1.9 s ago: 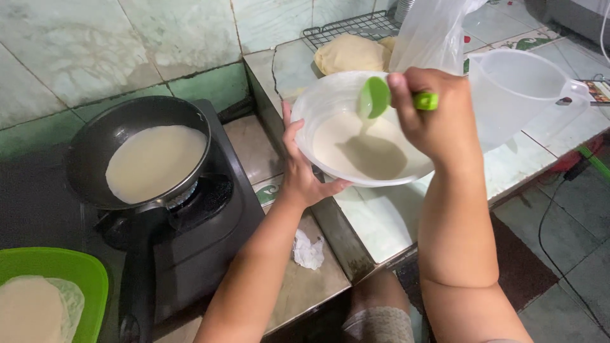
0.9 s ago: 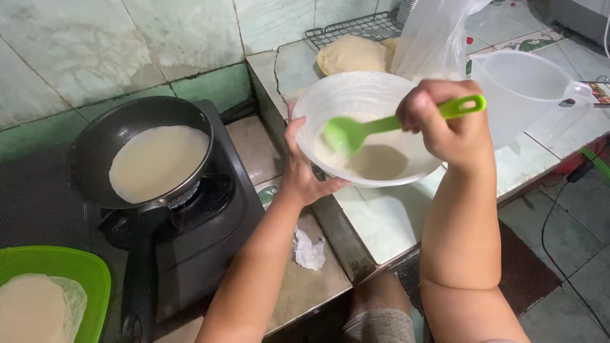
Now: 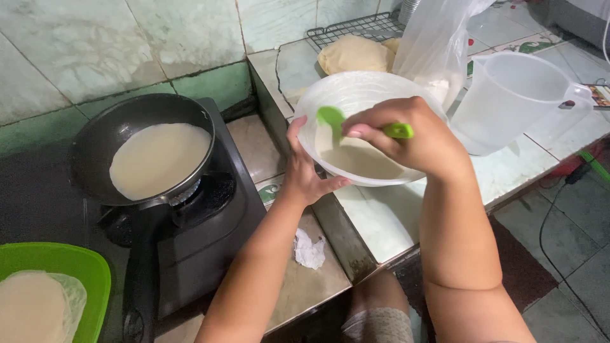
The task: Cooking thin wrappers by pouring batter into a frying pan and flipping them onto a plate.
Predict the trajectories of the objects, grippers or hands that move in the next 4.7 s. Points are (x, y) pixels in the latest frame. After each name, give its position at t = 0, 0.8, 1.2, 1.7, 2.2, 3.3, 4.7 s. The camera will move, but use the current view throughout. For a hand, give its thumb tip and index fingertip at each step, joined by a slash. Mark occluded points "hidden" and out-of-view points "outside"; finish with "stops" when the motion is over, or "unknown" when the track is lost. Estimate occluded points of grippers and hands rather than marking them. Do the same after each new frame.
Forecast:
green plastic ladle: (357, 124) (384, 101) (369, 120) (403, 106) (373, 114) (347, 119) (369, 146)
white plastic mixing bowl: (370, 129) (367, 129) (370, 125) (369, 125) (362, 123) (361, 119) (355, 122)
left hand: (349, 182)/(323, 124) (352, 181)/(302, 120) (344, 172)/(304, 126) (329, 177)/(300, 118) (338, 167)/(300, 134) (341, 155)/(298, 125) (301, 139)/(294, 103)
right hand: (353, 130)/(351, 126) (374, 85)/(385, 89) (376, 107)/(377, 113) (426, 80)/(421, 93) (410, 80)/(382, 102) (353, 119)/(347, 116) (402, 133)/(380, 137)

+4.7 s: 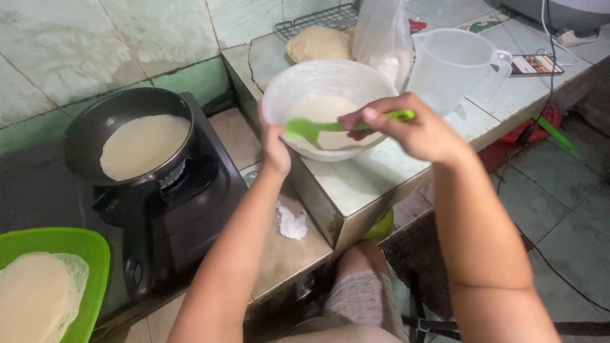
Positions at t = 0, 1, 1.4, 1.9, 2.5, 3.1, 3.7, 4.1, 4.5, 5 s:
green plastic ladle: (338, 126) (343, 105) (383, 118) (348, 99) (369, 102) (329, 98) (328, 112) (380, 108) (361, 97) (352, 91)
left hand: (280, 127)/(272, 94) (333, 155)/(284, 114) (336, 152)/(283, 114) (335, 151)/(286, 114) (337, 149)/(286, 114) (336, 147)/(285, 117) (335, 144)/(284, 115) stops
right hand: (367, 111)/(349, 118) (347, 91)/(344, 110) (379, 94)/(381, 119) (358, 82)/(352, 102) (362, 75)/(369, 103) (319, 73)/(329, 90) (339, 81)/(331, 103) (378, 83)/(388, 110) (355, 89)/(364, 103) (335, 84)/(352, 100)

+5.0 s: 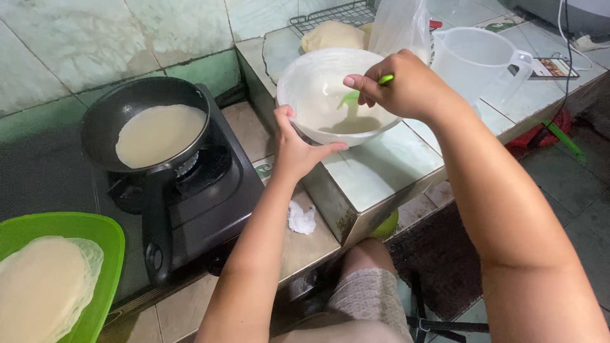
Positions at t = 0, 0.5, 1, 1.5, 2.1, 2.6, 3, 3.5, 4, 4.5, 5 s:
green plastic ladle: (362, 90) (345, 99) (354, 82) (338, 92) (374, 97) (348, 86) (333, 91) (370, 104) (349, 75) (342, 88) (392, 100)
left hand: (342, 144)/(291, 109) (341, 143)/(291, 109) (341, 143)/(291, 109) (342, 143)/(292, 110) (342, 143)/(292, 108) (342, 144)/(293, 109) (340, 142)/(291, 108) (345, 159)/(295, 103) (339, 131)/(285, 116) (322, 126)/(286, 95) (317, 123)/(297, 110)
right hand: (345, 81)/(361, 98) (328, 54)/(347, 91) (342, 39)/(351, 70) (347, 45)/(341, 84) (375, 48)/(376, 86) (337, 57)/(347, 78) (342, 53)/(335, 83) (382, 69)/(375, 101) (348, 49)/(351, 62) (365, 48)/(348, 75) (413, 40)/(420, 83)

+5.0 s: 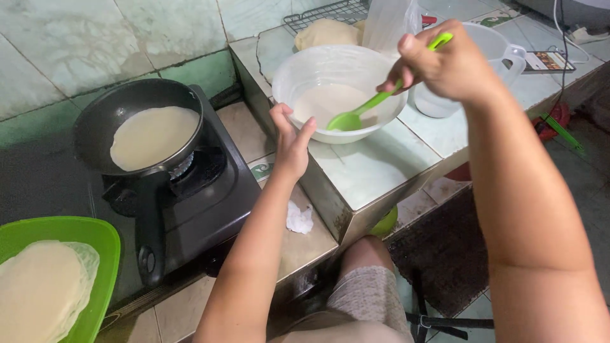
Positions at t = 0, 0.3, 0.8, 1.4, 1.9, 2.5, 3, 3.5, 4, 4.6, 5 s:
green plastic ladle: (383, 95) (388, 92) (340, 87) (353, 83) (344, 73) (384, 68) (369, 84) (390, 43) (414, 6) (356, 89) (391, 89)
left hand: (311, 120)/(291, 107) (313, 120)/(293, 109) (340, 140)/(292, 109) stops
right hand: (401, 35)/(410, 78) (391, 52)/(412, 77) (337, 69)/(344, 82) (326, 27)/(349, 64) (349, 13)/(348, 47) (394, 5)/(391, 42) (393, 22)/(390, 59) outside/(439, 2) outside (347, 95)/(356, 90) (414, 31)/(408, 68)

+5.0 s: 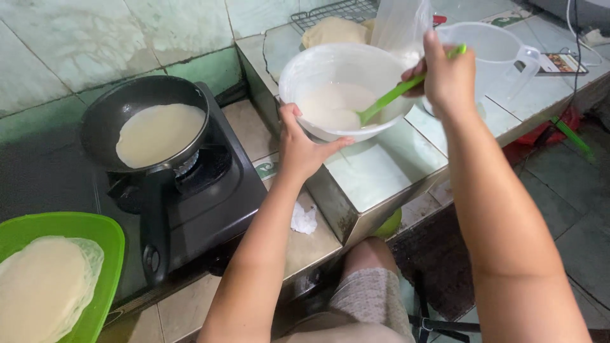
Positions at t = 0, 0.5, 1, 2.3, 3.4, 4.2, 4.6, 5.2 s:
green plastic ladle: (402, 88) (398, 65) hidden (362, 106) stops
black frying pan: (144, 127) (144, 127) (144, 127) (144, 127) (106, 101) (123, 120) (45, 142) outside
thin round wrapper: (161, 135) (161, 135) (161, 135) (161, 135) (129, 109) (150, 124) (89, 146) outside
left hand: (348, 138)/(298, 108) (348, 138)/(298, 107) (348, 137)/(296, 108) (94, 209)/(102, 199) (153, 199)/(146, 212) (177, 255)/(180, 260) (88, 278)/(86, 292) outside
right hand: (427, 28)/(420, 66) (461, 5)/(443, 38) unknown

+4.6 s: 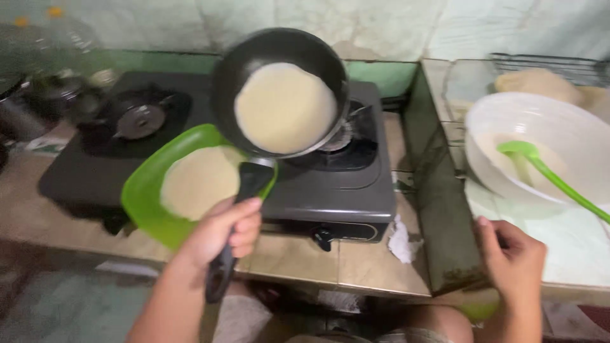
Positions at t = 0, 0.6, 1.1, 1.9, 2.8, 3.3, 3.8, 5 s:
green plastic ladle: (555, 179) (555, 179) (555, 179) (555, 179) outside (601, 143) outside outside
black frying pan: (279, 95) (81, 120) (194, 167) (225, 56) (394, 128) (399, 117) (401, 119) (396, 125)
thin round wrapper: (285, 109) (92, 128) (233, 194) (196, 187) stops
left hand: (254, 203)/(246, 212) (115, 246)/(103, 259) (131, 262)/(119, 261) (241, 204)/(236, 210) (357, 217)/(349, 225) (371, 206)/(364, 210) (373, 210)/(367, 215) (363, 212)/(355, 220)
right hand: (483, 221)/(483, 233) (481, 222)/(475, 230) (485, 221)/(479, 231) (586, 227)/outside outside outside outside outside

